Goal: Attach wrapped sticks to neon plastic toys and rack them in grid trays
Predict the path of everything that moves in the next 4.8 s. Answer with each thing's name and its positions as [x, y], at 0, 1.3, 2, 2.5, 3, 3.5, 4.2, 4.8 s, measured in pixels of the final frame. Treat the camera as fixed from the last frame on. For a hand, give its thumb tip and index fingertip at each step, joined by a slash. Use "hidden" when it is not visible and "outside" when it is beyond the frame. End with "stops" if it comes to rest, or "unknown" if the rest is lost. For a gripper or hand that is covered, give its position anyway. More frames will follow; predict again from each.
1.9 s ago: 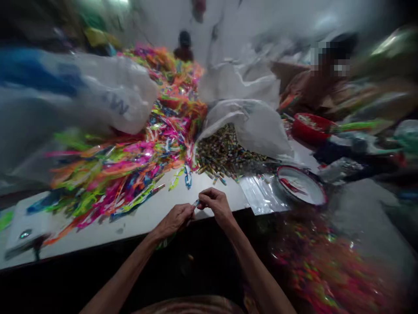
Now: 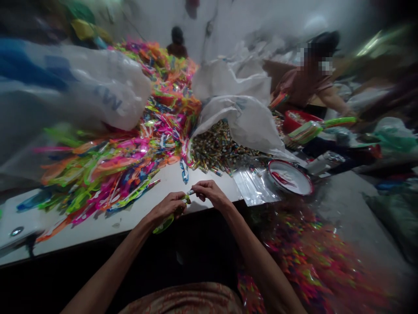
blue and white plastic toy: [184, 171] [186, 174] [164, 214] [166, 214] [147, 179] hidden hidden hidden
wrapped stick: hidden hidden [191, 173] [187, 190] [166, 167] hidden hidden hidden
orange plastic toy: hidden hidden hidden hidden hidden hidden [161, 159] [160, 211]
wrapped stick: hidden hidden hidden hidden hidden hidden [198, 179] [182, 186]
left hand: [185, 208]/[189, 207] [187, 163]/[184, 162] [184, 189]/[185, 193] [183, 193]/[185, 199] [162, 173]/[159, 178] [176, 158]/[179, 156] [159, 145]/[162, 147] [182, 191]/[181, 193]
right hand: [192, 187]/[194, 194] [202, 169]/[202, 169] [186, 177]/[189, 171] [185, 181]/[192, 178] [190, 171]/[193, 172] [196, 171]/[195, 167] [197, 171]/[195, 170] [181, 187]/[177, 188]

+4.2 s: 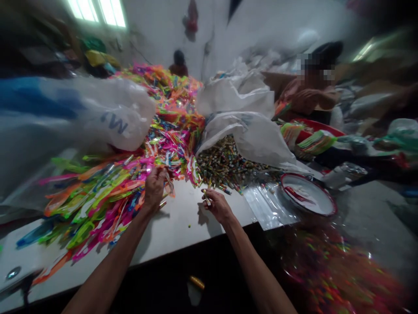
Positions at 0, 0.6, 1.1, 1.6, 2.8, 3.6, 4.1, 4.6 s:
orange plastic toy: [167, 183] [167, 245] [168, 249] [166, 253] hidden hidden hidden hidden
wrapped stick: [207, 201] [190, 214] [193, 215] [190, 217] hidden hidden hidden hidden
lime green plastic toy: hidden hidden hidden hidden hidden [171, 220] [166, 237] [161, 250]
wrapped stick: hidden hidden hidden hidden hidden hidden [185, 204] [188, 216]
left hand: [165, 169]/[168, 170] [190, 220]/[189, 222] [191, 225]/[192, 226] [189, 230]/[190, 231] [140, 176]/[137, 163] [178, 192]/[178, 198] [184, 210]/[186, 214] [189, 223]/[187, 229]
right hand: [205, 193]/[203, 191] [190, 216]/[185, 215] [194, 205]/[198, 203] [191, 208]/[195, 205] [194, 177]/[197, 171] [205, 180]/[205, 178] [190, 203]/[187, 208] [192, 211]/[188, 212]

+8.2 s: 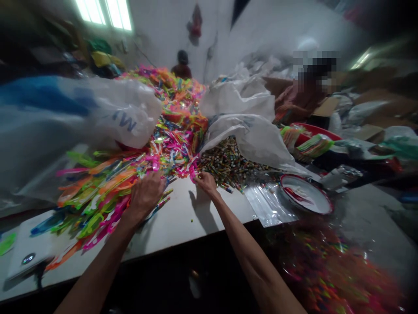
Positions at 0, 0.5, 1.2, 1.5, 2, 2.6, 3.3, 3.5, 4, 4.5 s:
pink and white plastic toy: [193, 172] [189, 182] [182, 226] [191, 230] [191, 230] [192, 233] [178, 251] stops
wrapped stick: hidden hidden [205, 209] [202, 201] [199, 208] [199, 210] [200, 214] [201, 215] [200, 219] [197, 231]
left hand: [165, 179]/[165, 178] [192, 196]/[197, 190] [192, 202]/[194, 203] [198, 208]/[199, 207] [196, 208]/[197, 205] [197, 207]/[194, 210] [198, 221]/[199, 226] [200, 222]/[200, 227] [198, 225]/[199, 231] [199, 233]/[196, 248]
right hand: [193, 178]/[195, 178] [201, 185]/[200, 184] [205, 201]/[205, 195] [201, 205]/[203, 193] [198, 208]/[196, 205] [194, 209]/[193, 207] [200, 207]/[203, 215] [200, 207]/[206, 216] [199, 209]/[206, 217] [193, 222]/[201, 233]

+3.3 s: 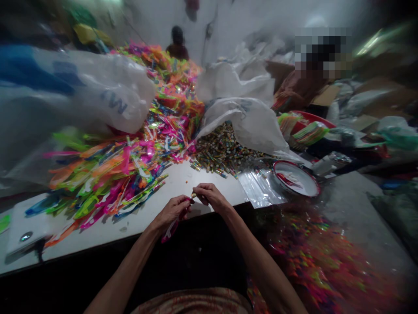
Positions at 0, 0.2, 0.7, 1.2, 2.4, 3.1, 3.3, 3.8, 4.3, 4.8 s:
pink and white plastic toy: [172, 227] [171, 227] [170, 228] [171, 227] [134, 246] hidden hidden hidden hidden hidden
wrapped stick: [194, 195] [195, 196] [194, 200] [191, 210] [152, 203] hidden hidden hidden hidden hidden
pink and white plastic toy: hidden hidden hidden hidden hidden hidden hidden hidden [193, 143] [193, 176]
left hand: [192, 201]/[193, 206] [194, 202]/[194, 207] [192, 205]/[193, 211] [193, 211]/[190, 225] [151, 201]/[155, 207] [169, 178]/[170, 167] [160, 181]/[165, 178] [161, 169]/[165, 168] [190, 151]/[188, 140] [190, 180]/[193, 165]
right hand: [194, 189]/[197, 196] [194, 189]/[200, 197] [193, 191]/[199, 198] [188, 202]/[195, 212] [164, 212]/[161, 214] [198, 183]/[197, 185] [200, 168]/[197, 167] [198, 170]/[195, 167] [208, 174]/[206, 175] [206, 176]/[206, 175]

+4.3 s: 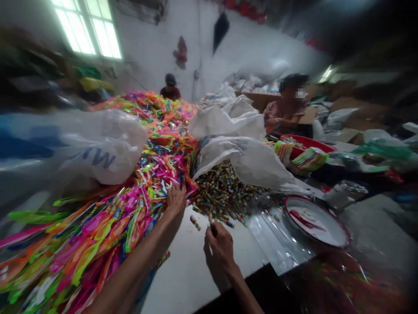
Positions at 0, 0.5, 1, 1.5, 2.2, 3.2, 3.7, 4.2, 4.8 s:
pink and white plastic toy: [189, 186] [193, 234] [203, 261] [187, 268] [179, 300] outside [146, 310] hidden hidden
wrapped stick: [211, 222] [211, 235] [211, 233] [207, 252] [197, 261] [197, 288] [180, 276] hidden hidden
blue and white plastic toy: hidden hidden [185, 229] [185, 229] [185, 229] [185, 229] [185, 229] [189, 219] [191, 230]
left hand: [187, 197]/[184, 182] [190, 239]/[192, 218] [199, 258]/[203, 248] [193, 253]/[198, 252] [198, 275]/[196, 285] [197, 294]/[196, 308] [167, 289]/[162, 305] [189, 231]/[187, 229] [194, 237]/[195, 228]
right hand: [212, 230]/[209, 229] [209, 234]/[209, 230] [206, 238]/[206, 231] [207, 245]/[205, 242] [199, 255]/[195, 258] [196, 281]/[201, 291] [188, 273]/[185, 272] [199, 220]/[197, 219] [210, 235]/[211, 235]

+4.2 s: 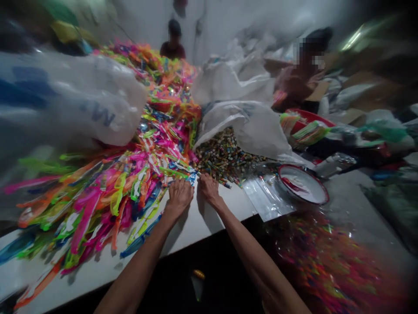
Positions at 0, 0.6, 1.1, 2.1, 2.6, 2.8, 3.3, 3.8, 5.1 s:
blue and white plastic toy: [191, 180] [193, 189] [188, 203] [187, 223] [181, 236] [170, 233] [155, 229] hidden hidden
wrapped stick: hidden [212, 189] [209, 198] [206, 216] [202, 233] [191, 225] [176, 221] hidden hidden
blue and white plastic toy: [184, 185] [184, 185] [184, 185] [184, 185] [184, 185] [184, 185] [184, 185] [184, 185] [185, 262]
wrapped stick: hidden hidden hidden hidden [222, 198] [222, 198] [222, 198] [212, 187] [209, 226]
left hand: [191, 187]/[190, 187] [196, 193]/[197, 187] [202, 203]/[204, 198] [205, 222]/[207, 222] [204, 232]/[197, 240] [186, 241]/[178, 241] [151, 230]/[156, 227] [181, 181]/[184, 177] [210, 226]/[207, 227]
right hand: [200, 181]/[199, 180] [210, 191]/[211, 192] [213, 197]/[209, 197] [211, 215]/[207, 211] [206, 236]/[202, 231] [201, 230]/[195, 207] [206, 210]/[206, 206] [215, 189]/[214, 188] [210, 217]/[206, 216]

